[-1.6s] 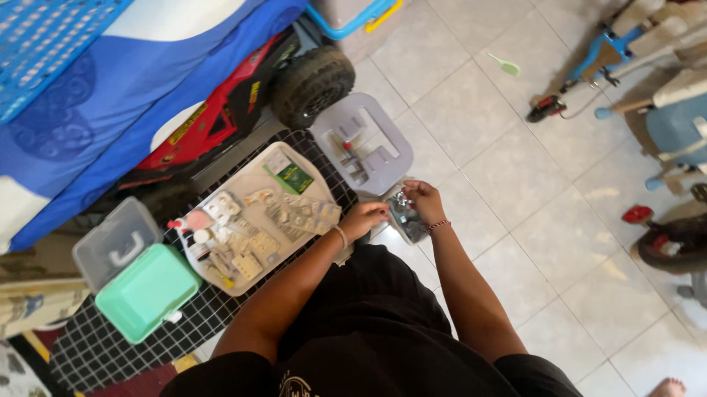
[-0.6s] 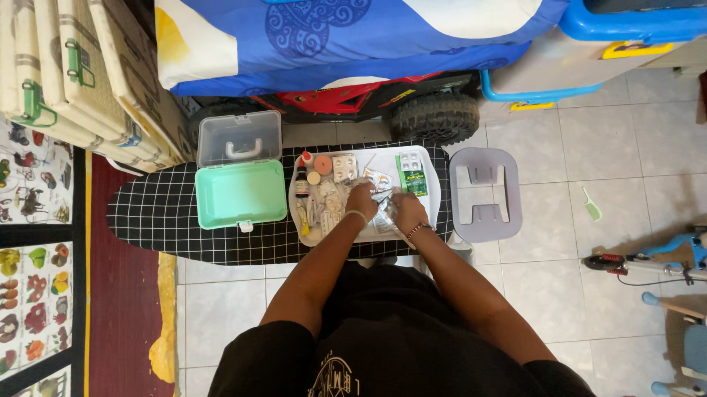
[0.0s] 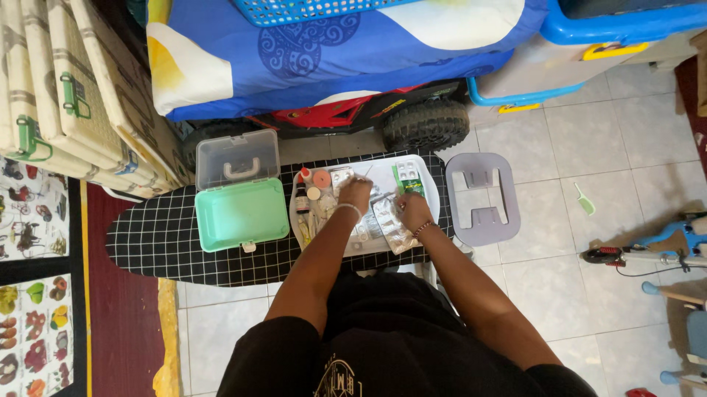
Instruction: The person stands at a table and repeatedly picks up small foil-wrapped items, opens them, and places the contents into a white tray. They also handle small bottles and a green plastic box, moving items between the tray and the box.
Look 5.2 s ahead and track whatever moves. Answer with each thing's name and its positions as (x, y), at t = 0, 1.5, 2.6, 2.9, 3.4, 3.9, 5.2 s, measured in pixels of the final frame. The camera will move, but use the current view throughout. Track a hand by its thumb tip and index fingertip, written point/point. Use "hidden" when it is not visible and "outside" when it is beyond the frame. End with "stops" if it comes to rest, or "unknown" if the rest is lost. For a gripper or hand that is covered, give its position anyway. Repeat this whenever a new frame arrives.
small metal scissors: (387, 195) (398, 166) (379, 194) (409, 214) (409, 214) hidden hidden
left hand: (361, 194)/(368, 188) (355, 181)/(357, 182) (348, 185)/(346, 186) (354, 183)/(354, 182) (364, 176)/(366, 173) (361, 174)/(363, 173) (355, 178)/(356, 175)
right hand: (397, 208)/(399, 204) (388, 163)/(391, 161) (381, 190)/(379, 185) (378, 175)/(378, 174) (380, 178)/(374, 171) (379, 179)/(370, 174) (360, 211)/(354, 202)

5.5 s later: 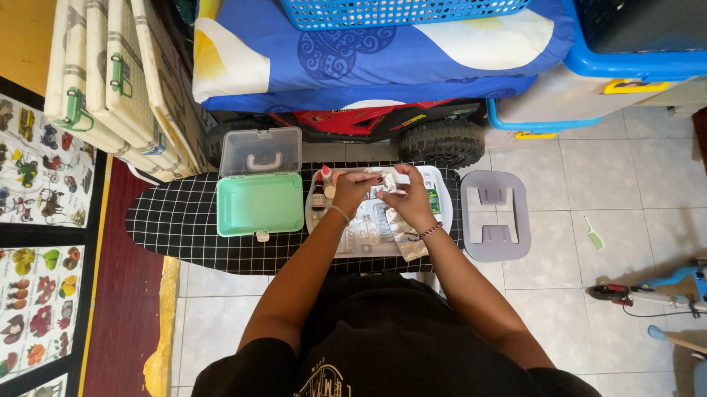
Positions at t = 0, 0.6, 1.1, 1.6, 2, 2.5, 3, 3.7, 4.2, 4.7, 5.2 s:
small metal scissors: hidden hidden hidden hidden hidden hidden hidden (404, 172) (415, 189) (436, 220) (436, 220)
large silver and blue foil pill strip: (407, 236) (407, 236) (407, 236) (407, 236) (407, 236) (407, 236) (407, 236) (407, 236) (407, 236) (396, 207) (383, 189)
small white foil pill pack: (384, 184) (378, 196) (372, 197) (366, 181) (378, 182) (381, 186) (380, 180) (374, 186) (374, 186) hidden hidden
left hand: (377, 181)/(379, 177) (373, 197)/(371, 190) (365, 198)/(365, 193) (362, 185)/(364, 181) (354, 177)/(357, 171) (359, 209)/(367, 187) (369, 206)/(378, 186) (381, 213)/(387, 204) (381, 212)/(384, 209) (367, 188)/(370, 184) (374, 196)/(375, 191)
right hand: (379, 196)/(394, 171) (383, 200)/(382, 197) (378, 205)/(377, 193) (373, 190)/(375, 176) (382, 182)/(385, 174) (387, 186)/(390, 178) (383, 185)/(389, 183) (413, 208)/(415, 203) (416, 229)/(416, 224) (418, 204)/(414, 205) (399, 193)/(395, 184)

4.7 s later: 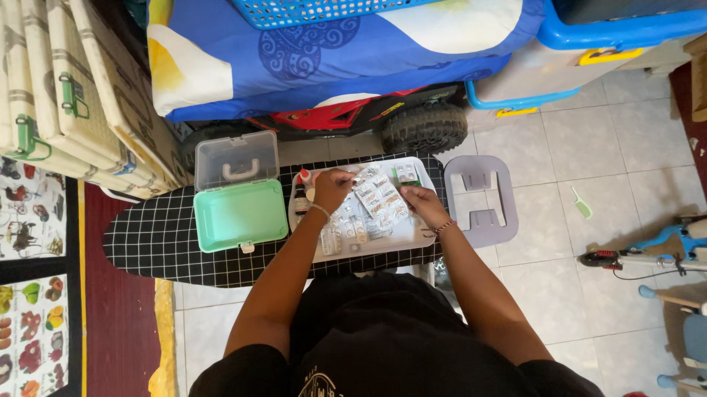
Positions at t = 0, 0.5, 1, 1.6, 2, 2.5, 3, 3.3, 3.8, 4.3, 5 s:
small metal scissors: (426, 233) (426, 233) (426, 233) (426, 233) (426, 233) (426, 233) (426, 233) (426, 233) (426, 233) (408, 226) (383, 217)
large silver and blue foil pill strip: (380, 198) (365, 182) (366, 176) (369, 190) (366, 196) (365, 195) (359, 193) (357, 190) (359, 188) (359, 192) (350, 197)
left hand: (350, 180)/(352, 176) (357, 188)/(358, 183) (356, 188)/(359, 181) (358, 185)/(360, 182) (356, 193)/(362, 183) (351, 187)/(357, 181) (344, 183)/(346, 181) (340, 179)/(341, 178) (350, 179)/(349, 177) (354, 177)/(353, 181) (356, 172)/(352, 175)
right hand: (404, 192)/(399, 193) (383, 183)/(378, 175) (382, 192)/(380, 189) (376, 193)/(384, 187) (377, 191)/(373, 183) (377, 194)/(377, 178) (376, 203)/(375, 196) (384, 206)/(375, 196) (417, 203)/(416, 200) (408, 216)/(417, 215) (397, 200)/(396, 201)

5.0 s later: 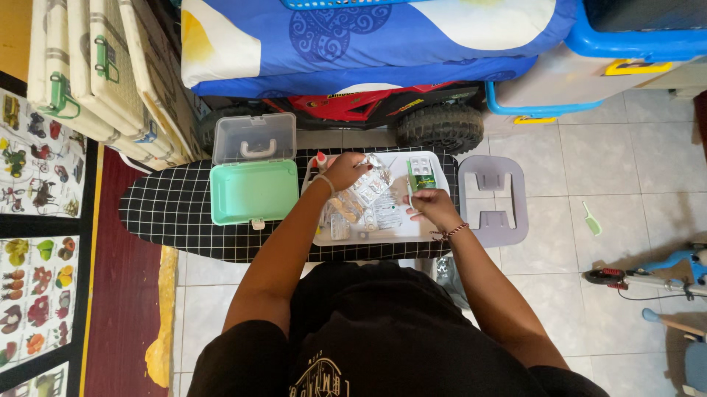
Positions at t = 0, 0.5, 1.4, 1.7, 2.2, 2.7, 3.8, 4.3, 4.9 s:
small metal scissors: (410, 196) (391, 209) (386, 206) (386, 206) (380, 213) (381, 215) (379, 218) (391, 227) (395, 188)
large silver and blue foil pill strip: (362, 192) (359, 193) (355, 192) (357, 195) (356, 200) (356, 215) (354, 215) (352, 215) (359, 188)
left hand: (371, 168)/(366, 171) (371, 167)/(368, 170) (370, 168)/(366, 174) (373, 172)/(370, 177) (368, 178)/(365, 182) (366, 194)/(364, 184) (367, 192)/(366, 189) (367, 198)/(366, 193) (347, 158)/(358, 158)
right hand: (409, 199)/(408, 200) (388, 209)/(398, 222) (385, 208)/(395, 220) (382, 207)/(392, 218) (380, 211)/(394, 223) (383, 222)/(395, 229) (378, 218)/(386, 230) (391, 232)/(396, 236) (391, 189)/(390, 193)

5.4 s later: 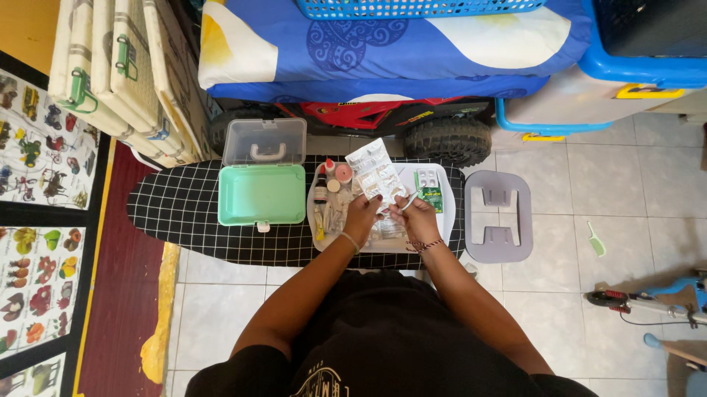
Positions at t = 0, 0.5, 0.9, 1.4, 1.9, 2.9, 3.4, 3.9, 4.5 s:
small metal scissors: (408, 203) (392, 222) (393, 221) (394, 221) (396, 224) (398, 236) (417, 226) hidden hidden
large silver and blue foil pill strip: (377, 173) (384, 170) (384, 170) (387, 174) (388, 179) (399, 203) stops
small foil offcut: hidden hidden hidden hidden hidden hidden (377, 211) (421, 222) (488, 316)
left hand: (380, 197)/(384, 196) (379, 193)/(382, 190) (380, 193)/(382, 193) (381, 195)/(384, 196) (383, 201)/(386, 203) (371, 217)/(373, 219) (376, 209)/(374, 205) (415, 217)/(418, 216) (485, 311)/(492, 307)
right hand: (399, 197)/(396, 200) (383, 218)/(389, 238) (383, 217)/(394, 237) (384, 215)/(393, 234) (386, 218)/(391, 236) (387, 238)/(396, 248) (412, 222)/(422, 227) (432, 224)/(430, 220) (493, 321)/(494, 320)

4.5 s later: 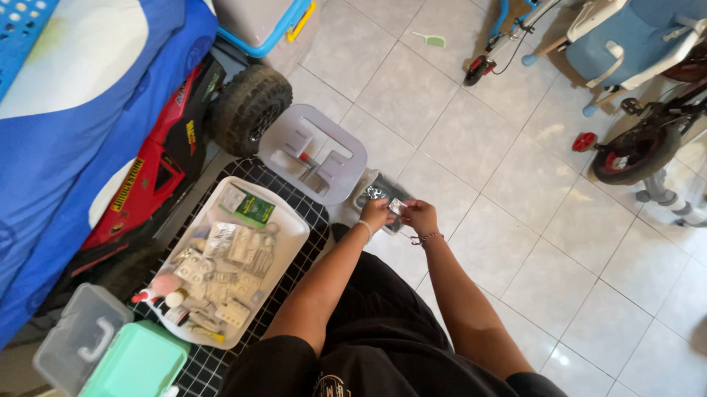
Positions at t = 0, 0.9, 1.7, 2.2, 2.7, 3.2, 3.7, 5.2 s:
large silver and blue foil pill strip: (240, 244) (232, 230) (213, 222) (210, 233) (205, 232) (217, 231) (242, 242) (210, 211)
left hand: (391, 205)/(394, 195) (230, 232)/(211, 226) (191, 237)/(197, 231) (196, 232)/(196, 229) (191, 228)/(192, 226) (206, 237)/(205, 235) (237, 252)/(233, 256) (210, 245)/(201, 234)
right hand: (401, 207)/(403, 203) (270, 205)/(265, 199) (228, 213)/(223, 213) (195, 217)/(204, 225) (176, 222)/(195, 223) (200, 220)/(202, 221) (253, 242)/(245, 225) (226, 216)/(231, 212)

